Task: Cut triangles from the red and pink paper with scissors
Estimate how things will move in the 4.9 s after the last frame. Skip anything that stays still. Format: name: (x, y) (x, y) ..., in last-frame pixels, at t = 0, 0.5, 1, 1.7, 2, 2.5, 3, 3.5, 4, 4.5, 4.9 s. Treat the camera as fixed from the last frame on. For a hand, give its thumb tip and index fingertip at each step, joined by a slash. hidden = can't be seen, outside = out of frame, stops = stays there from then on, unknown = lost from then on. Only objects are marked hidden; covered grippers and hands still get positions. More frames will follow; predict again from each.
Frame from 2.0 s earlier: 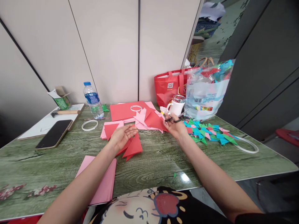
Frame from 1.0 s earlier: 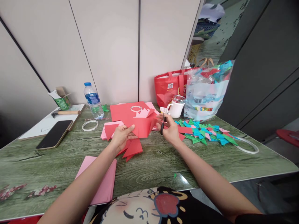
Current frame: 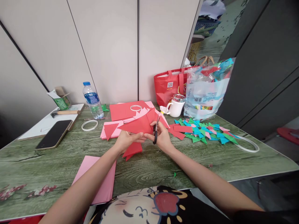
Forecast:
black-handled scissors: (156, 130) (149, 140) (149, 141) (156, 133) (157, 131) (148, 141) stops
folded red paper sheet: (141, 124) (128, 112) (132, 114) (145, 121) (143, 119) (131, 113) (135, 117) stops
left hand: (145, 134)/(144, 135) (130, 119)/(124, 129) (136, 123)/(133, 125) (145, 131)/(143, 134) (142, 128)/(140, 130) (134, 120)/(135, 126) (140, 124)/(137, 129) (140, 124)/(139, 130) stops
right hand: (145, 135)/(152, 126) (141, 146)/(141, 137) (141, 148)/(142, 140) (146, 133)/(150, 130) (147, 132)/(151, 127) (141, 152)/(142, 140) (141, 150)/(140, 142) (141, 151)/(140, 142) (141, 153)/(142, 143) (141, 152)/(140, 143) (140, 151)/(140, 142)

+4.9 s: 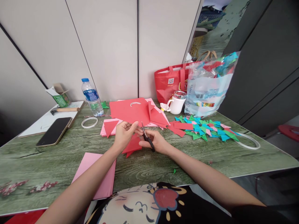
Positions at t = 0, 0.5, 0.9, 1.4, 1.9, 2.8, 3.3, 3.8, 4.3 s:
folded red paper sheet: (135, 114) (136, 115) (137, 115) (138, 115) (138, 115) (140, 117) stops

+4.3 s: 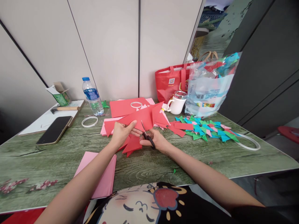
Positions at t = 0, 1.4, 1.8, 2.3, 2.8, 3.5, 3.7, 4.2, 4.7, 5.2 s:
left hand: (139, 122)/(139, 128) (140, 123)/(139, 130) (139, 123)/(139, 131) (137, 120)/(139, 125) (138, 122)/(138, 128) (134, 119)/(135, 125) (134, 119)/(134, 125) (139, 122)/(139, 129) (140, 123)/(139, 134) (139, 123)/(139, 135)
right hand: (141, 145)/(141, 134) (141, 141)/(141, 135) (141, 140)/(142, 135) (141, 140)/(144, 135) (141, 141)/(141, 131) (142, 141)/(143, 132) (142, 141)/(148, 134) (142, 139)/(141, 129) (142, 139)/(141, 132) (142, 139)/(141, 133)

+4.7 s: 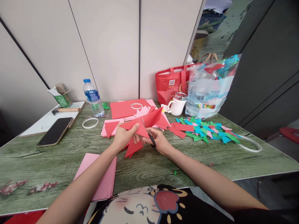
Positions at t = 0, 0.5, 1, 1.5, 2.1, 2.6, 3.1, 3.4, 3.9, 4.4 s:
black-handled scissors: (149, 136) (150, 136) (150, 136) (150, 135) (156, 127) (159, 128) stops
folded red paper sheet: (142, 123) (142, 123) (142, 123) (142, 123) (145, 132) (146, 132) (146, 132) (147, 131) (146, 125) (144, 123)
red paper triangle: hidden hidden hidden hidden (124, 120) (123, 143) (123, 143) (123, 143) (123, 143) hidden
left hand: (140, 125)/(140, 136) (140, 125)/(139, 136) (140, 125)/(139, 136) (140, 125)/(140, 136) (124, 114)/(129, 123) (127, 119)/(135, 121) (132, 123)/(137, 126) (135, 124)/(140, 128) (132, 120)/(139, 126) (143, 130)/(141, 129)
right hand: (142, 141)/(142, 134) (142, 140)/(142, 134) (142, 140)/(142, 135) (142, 140)/(142, 135) (150, 128)/(151, 126) (151, 129)/(157, 125) (151, 127)/(157, 125) (151, 128)/(157, 124) (155, 128)/(160, 121) (149, 128)/(156, 123)

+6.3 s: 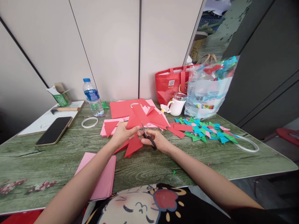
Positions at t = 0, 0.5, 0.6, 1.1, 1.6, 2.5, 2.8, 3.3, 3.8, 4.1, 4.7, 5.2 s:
folded red paper sheet: (137, 117) (137, 117) (137, 117) (137, 117) (138, 118) (139, 121) (139, 121) (139, 121) (139, 122) (139, 123) (140, 126) (139, 126)
left hand: (142, 127)/(139, 133) (141, 128)/(139, 133) (141, 128)/(139, 133) (141, 128)/(138, 133) (140, 124)/(139, 134) (142, 127)/(140, 136) (142, 127)/(140, 136) (142, 127)/(140, 136) (137, 120)/(142, 132) (140, 123)/(142, 131) (142, 125)/(142, 136) (141, 125)/(141, 136)

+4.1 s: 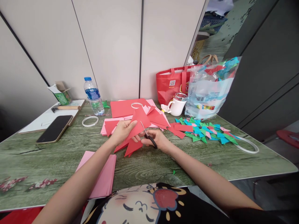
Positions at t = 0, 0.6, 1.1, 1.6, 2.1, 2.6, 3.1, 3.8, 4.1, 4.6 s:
folded red paper sheet: (139, 123) (140, 125) (140, 125) (140, 126) (141, 128) (140, 128) (140, 128) (140, 128) (141, 129) (140, 131)
left hand: (140, 122)/(142, 131) (143, 124)/(142, 135) (142, 124)/(141, 135) (141, 125)/(141, 136) (142, 126)/(142, 137) (140, 123)/(139, 132) (141, 124)/(139, 132) (141, 123)/(140, 134) (141, 124)/(140, 133) (138, 123)/(133, 131)
right hand: (142, 143)/(142, 138) (142, 146)/(143, 139) (141, 144)/(141, 139) (141, 144)/(142, 139) (141, 144)/(140, 135) (142, 146)/(138, 136) (142, 144)/(139, 136) (141, 143)/(140, 139) (141, 142)/(141, 139) (141, 143)/(140, 132)

